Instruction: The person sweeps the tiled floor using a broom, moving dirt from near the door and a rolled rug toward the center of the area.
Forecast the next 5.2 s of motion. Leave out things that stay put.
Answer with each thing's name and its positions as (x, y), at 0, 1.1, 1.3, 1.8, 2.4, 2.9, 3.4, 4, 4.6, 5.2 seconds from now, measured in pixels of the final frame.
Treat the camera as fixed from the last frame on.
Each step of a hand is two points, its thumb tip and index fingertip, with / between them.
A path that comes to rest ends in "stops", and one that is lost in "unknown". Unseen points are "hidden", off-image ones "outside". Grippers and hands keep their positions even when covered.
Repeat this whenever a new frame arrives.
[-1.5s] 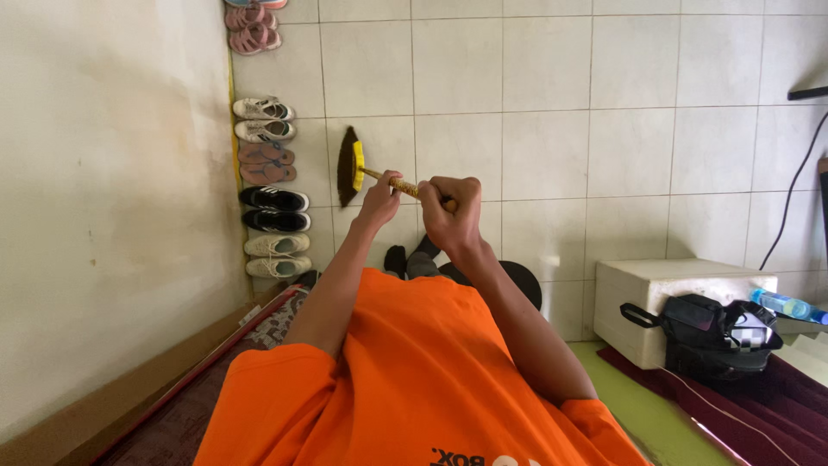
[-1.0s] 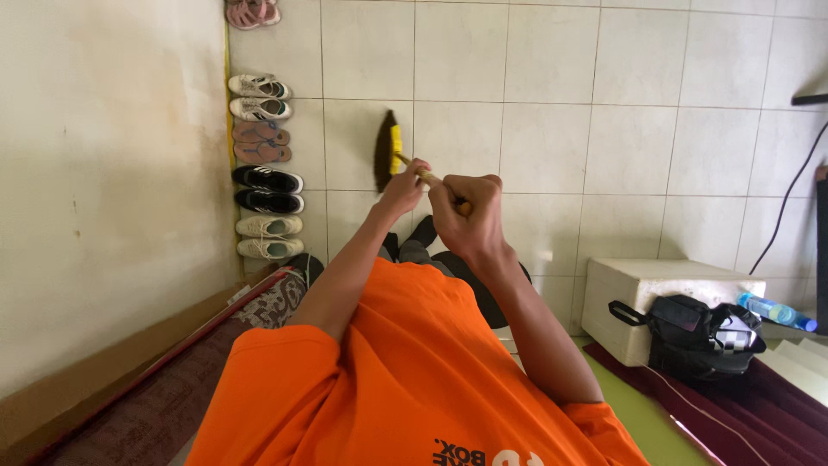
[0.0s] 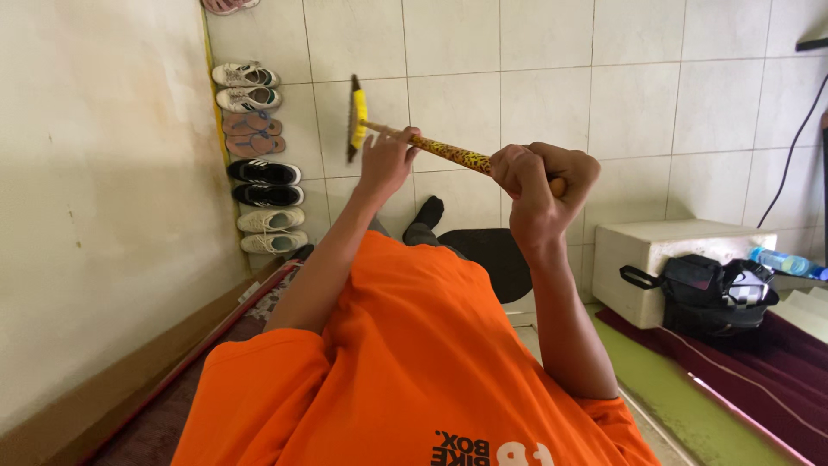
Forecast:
yellow broom with leopard-print handle: (387, 132) (324, 109) (334, 100) (369, 93) (410, 99) (413, 93) (397, 86) (332, 77) (297, 68) (329, 71)
left hand: (418, 148)/(415, 134) (363, 140)/(362, 128) (376, 137)/(374, 126) (404, 134)/(403, 125) (433, 141)/(435, 133) (435, 139)/(437, 128) (426, 131)/(427, 118) (371, 121)/(373, 105) (335, 113)/(338, 97) (361, 119)/(367, 108)
right hand: (524, 154)/(528, 199) (409, 116)/(414, 149) (406, 110)/(409, 141) (410, 102)/(419, 137) (424, 131)/(451, 152) (421, 147)/(457, 152) (457, 144)/(460, 173) (448, 118)/(451, 149) (376, 90)/(357, 124) (373, 85)/(362, 127)

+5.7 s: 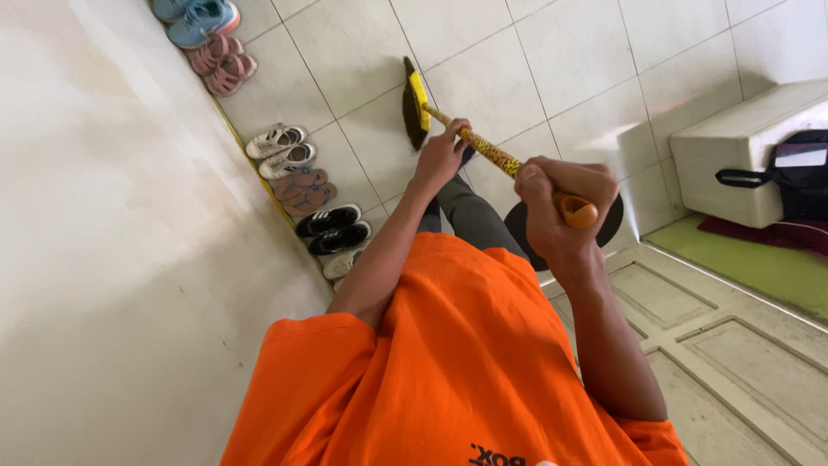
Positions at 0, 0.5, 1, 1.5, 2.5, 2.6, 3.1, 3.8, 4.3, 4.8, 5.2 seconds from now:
yellow broom with leopard-print handle: (446, 122) (448, 103) (396, 83) (345, 59) (253, 19) (247, 19) outside (155, 11) (109, 8) outside (117, 20)
left hand: (466, 139)/(467, 126) (472, 130)/(472, 115) (432, 107)/(429, 94) (389, 91)/(385, 75) (325, 64)/(315, 48) (320, 65)/(308, 50) (299, 52)/(283, 37) (258, 53)/(243, 39) (225, 44)/(207, 27) (201, 30)/(182, 7) (228, 42)/(215, 27)
right hand: (538, 168)/(517, 179) (576, 155)/(560, 198) (561, 86)/(564, 140) (504, 22)/(517, 75) outside outside outside outside outside outside outside

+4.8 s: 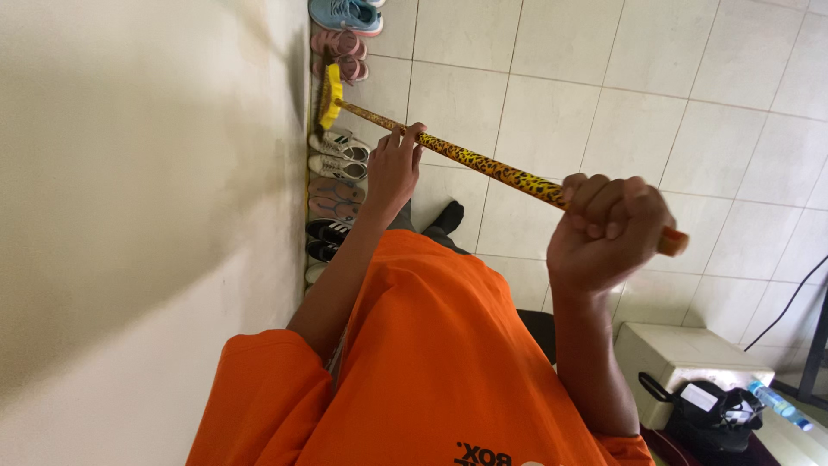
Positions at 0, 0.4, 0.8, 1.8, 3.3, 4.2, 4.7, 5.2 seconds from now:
yellow broom with leopard-print handle: (388, 124) (382, 127) (385, 132) (435, 132) (372, 133) (390, 157) (402, 165) (382, 154)
left hand: (420, 147)/(421, 126) (422, 150)/(421, 133) (420, 148)/(419, 134) (455, 151)/(456, 141) (396, 152)/(398, 139) (410, 168)/(413, 152) (427, 174)/(433, 157) (406, 166)/(411, 153)
right hand: (636, 188)/(621, 232) (631, 153)/(622, 197) (600, 134)/(594, 170) (623, 183)/(594, 213) (525, 236)/(532, 248) (498, 264)/(513, 271) (549, 291)/(565, 297) (514, 271)/(525, 275)

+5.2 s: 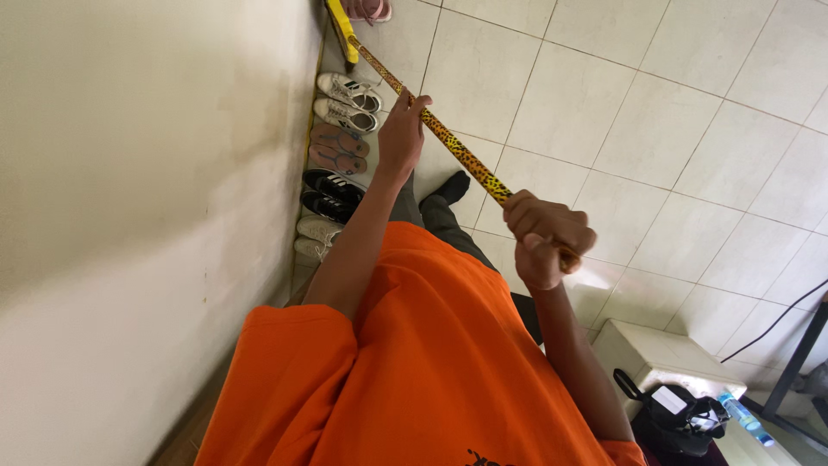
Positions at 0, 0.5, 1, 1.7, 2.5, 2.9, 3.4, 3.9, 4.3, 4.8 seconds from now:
yellow broom with leopard-print handle: (397, 87) (415, 96) (432, 116) (393, 85) (372, 52) (367, 41) (402, 36) (427, 37) (456, 52) (513, 76)
left hand: (420, 113)/(427, 99) (430, 119)/(435, 99) (451, 137)/(453, 119) (410, 109)/(416, 92) (402, 77)/(402, 60) (396, 71)/(394, 54) (425, 73)/(424, 57) (443, 83)/(444, 68) (463, 95)/(466, 81) (511, 117)/(519, 105)
right hand: (530, 235)/(541, 241) (516, 254)/(528, 255) (529, 294)/(547, 303) (505, 214)/(517, 231) (493, 108)/(493, 150) (478, 62)/(479, 128) (519, 78)/(516, 132) (561, 95)/(554, 142) (590, 119)/(579, 163) (671, 200)/(648, 237)

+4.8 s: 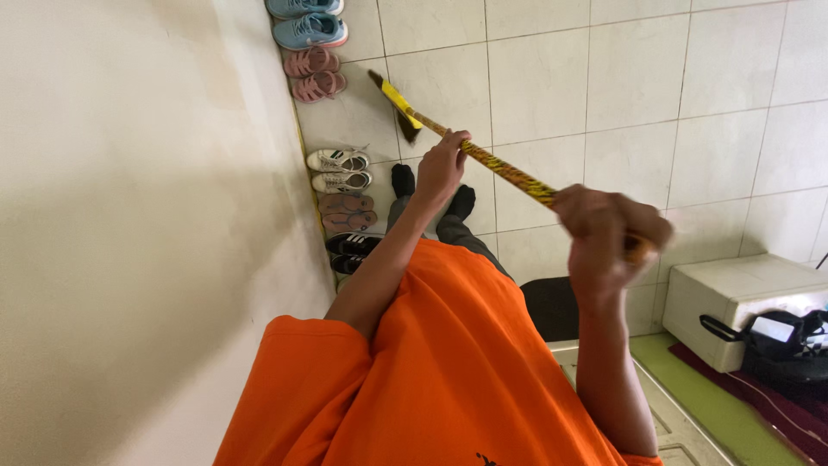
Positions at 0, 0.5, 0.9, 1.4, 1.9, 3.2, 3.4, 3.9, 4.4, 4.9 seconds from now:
yellow broom with leopard-print handle: (441, 131) (441, 126) (431, 136) (455, 172) (474, 204) (541, 257) (544, 262) (530, 253) (502, 217) (449, 162)
left hand: (466, 148)/(468, 136) (462, 156)/(467, 142) (443, 172)/(451, 157) (467, 195)/(469, 169) (487, 203)/(479, 196) (544, 248)/(539, 240) (547, 253)/(546, 240) (522, 246)/(518, 226) (504, 231)/(500, 221) (469, 199)/(458, 186)
right hand: (598, 204)/(593, 242) (689, 227)/(635, 274) (600, 235)/(590, 262) (589, 244)/(563, 273) (588, 271)/(575, 305) (653, 360)/(644, 388) (661, 373)/(642, 389) (622, 363)/(630, 381) (622, 364)/(585, 380) (606, 316)/(550, 314)

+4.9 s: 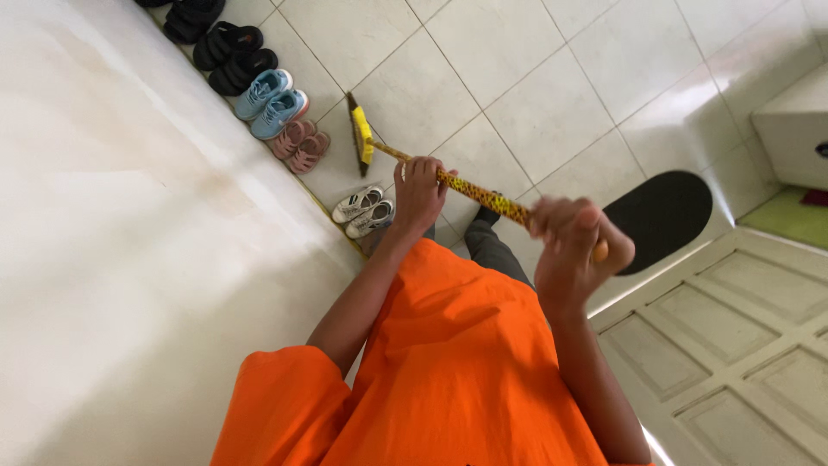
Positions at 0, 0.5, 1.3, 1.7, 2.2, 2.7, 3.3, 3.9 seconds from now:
yellow broom with leopard-print handle: (400, 155) (416, 145) (459, 160) (497, 174) (522, 183) (530, 205) (535, 209) (568, 191)
left hand: (455, 175)/(440, 170) (440, 165)/(437, 152) (475, 175)/(471, 164) (496, 186)/(492, 176) (523, 191)/(514, 181) (529, 205)/(513, 194) (538, 204)/(524, 191) (577, 181)/(563, 173)
right hand: (595, 216)/(554, 244) (571, 147)/(547, 190) (616, 173)/(597, 216) (661, 194)/(648, 238) (702, 203)/(711, 247) (685, 235)/(688, 274) (712, 225)/(701, 263) (769, 209)/(777, 256)

